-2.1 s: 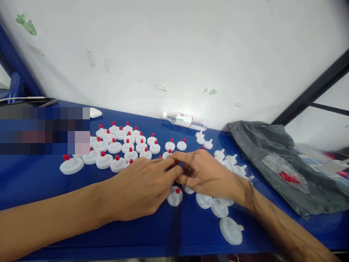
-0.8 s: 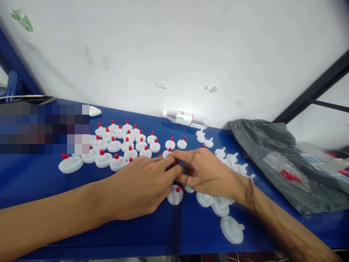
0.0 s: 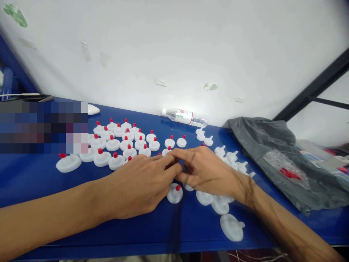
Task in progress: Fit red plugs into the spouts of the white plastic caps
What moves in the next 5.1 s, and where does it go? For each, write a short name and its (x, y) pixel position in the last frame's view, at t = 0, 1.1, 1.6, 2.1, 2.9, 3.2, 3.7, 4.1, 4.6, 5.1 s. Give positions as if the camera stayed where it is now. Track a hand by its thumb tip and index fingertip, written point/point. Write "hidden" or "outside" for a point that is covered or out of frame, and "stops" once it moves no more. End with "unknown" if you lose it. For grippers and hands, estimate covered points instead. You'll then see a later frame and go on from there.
left hand: (166, 179)/(172, 179) (168, 178)/(174, 178) (166, 177)/(173, 178) (161, 176)/(176, 174) (162, 178)/(172, 175) (162, 177)/(172, 175) (161, 178)/(171, 175) (160, 178)/(172, 175) (159, 178)/(172, 174) (157, 181)/(172, 174)

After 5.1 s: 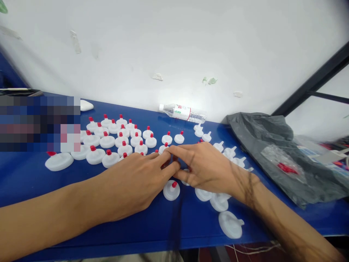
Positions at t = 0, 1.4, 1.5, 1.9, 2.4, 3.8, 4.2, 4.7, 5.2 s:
white cap with red plug: (171, 190) (171, 190) (171, 190) (171, 190) (171, 190) (174, 179) (172, 178) (169, 174) (172, 178)
white cap with red plug: (186, 180) (186, 180) (186, 180) (186, 180) (186, 180) (186, 180) (187, 175) (186, 174) (181, 172)
left hand: (153, 178)/(169, 172) (146, 176)/(171, 168) (145, 175)/(171, 168) (146, 171)/(172, 166) (146, 164)/(179, 155) (173, 187)/(185, 187) (177, 200)/(203, 180) (177, 226)/(195, 198) (173, 191)/(190, 183)
right hand: (173, 169)/(170, 163) (172, 167)/(170, 163) (172, 167)/(171, 164) (173, 164)/(171, 159) (189, 152)/(173, 147) (200, 139)/(199, 136) (196, 143)/(197, 140) (199, 144)/(197, 142) (200, 145)/(194, 142)

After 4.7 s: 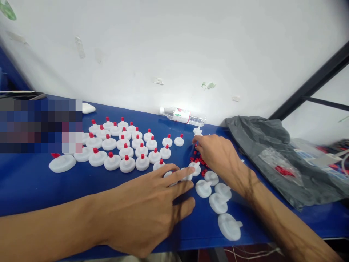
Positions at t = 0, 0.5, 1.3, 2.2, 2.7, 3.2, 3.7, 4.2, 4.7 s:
white cap with red plug: (169, 176) (172, 180) (156, 188) stops
white cap with red plug: (186, 176) (181, 174) (172, 165) stops
white spouted plastic cap: (203, 189) (203, 189) (203, 186) (189, 174) (184, 172) (185, 174) (184, 175) (183, 180) (185, 184)
small red plug: hidden hidden hidden hidden hidden (191, 153) (190, 144) hidden hidden
left hand: (177, 227)/(194, 200) (173, 192)/(190, 184) (185, 241)/(214, 213) (179, 208)/(192, 187) (177, 195)/(186, 184) (177, 201)/(192, 180) (176, 200)/(196, 180) (178, 199)/(190, 182) (171, 193)/(193, 188)
right hand: (198, 147)/(196, 145) (200, 147)/(194, 144) (202, 146)/(203, 141) (202, 143)/(200, 136) (196, 142)/(195, 141) (192, 152)/(193, 153) (191, 143)/(193, 147) (185, 141)/(185, 143) (181, 140)/(179, 142)

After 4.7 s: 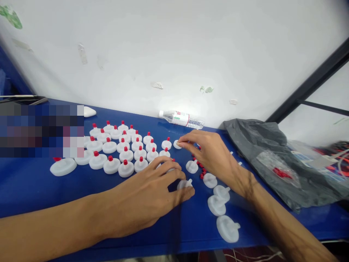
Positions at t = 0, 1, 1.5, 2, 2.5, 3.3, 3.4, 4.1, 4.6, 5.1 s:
white spouted plastic cap: (184, 186) (183, 165) (178, 161) (169, 153) (171, 152) (168, 144) (167, 145) (166, 150) (179, 135) (191, 143)
left hand: (171, 195)/(191, 190) (160, 165)/(186, 164) (152, 157)/(180, 155) (160, 145)/(169, 144) (163, 148)/(172, 144) (174, 157)/(177, 136) (173, 159)/(178, 137) unknown
right hand: (180, 143)/(178, 145) (179, 146)/(175, 149) (178, 146)/(173, 148) (179, 143)/(175, 146) (177, 143)/(174, 143) (171, 158)/(169, 160) (171, 159)/(168, 159) (171, 161)/(165, 168) (185, 136)/(182, 135) (192, 137)/(191, 139)

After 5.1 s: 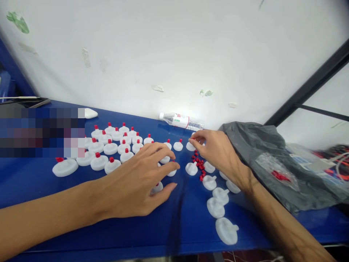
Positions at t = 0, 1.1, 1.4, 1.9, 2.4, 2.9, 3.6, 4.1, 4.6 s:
white spouted plastic cap: (191, 146) (186, 150) stops
white spouted plastic cap: (191, 169) (187, 166) (172, 169) (170, 167) (167, 158) (165, 153) (166, 150) (167, 150) (168, 146)
small red plug: hidden hidden hidden (192, 156) (183, 152) (179, 149) (182, 145) (180, 145) (184, 140)
left hand: (172, 180)/(179, 172) (174, 177)/(181, 165) (175, 175)/(181, 164) (171, 166)/(179, 158) (169, 161)/(179, 149) (168, 157)/(175, 144) (168, 155)/(174, 142) (169, 156)/(176, 141) (170, 153)/(175, 137)
right hand: (192, 139)/(190, 142) (189, 161)/(186, 158) (182, 159)/(179, 155) (194, 155)/(194, 156) (185, 152)/(185, 153) (180, 150)/(176, 151) (184, 146)/(181, 146) (182, 148)/(180, 148) (185, 143)/(184, 141)

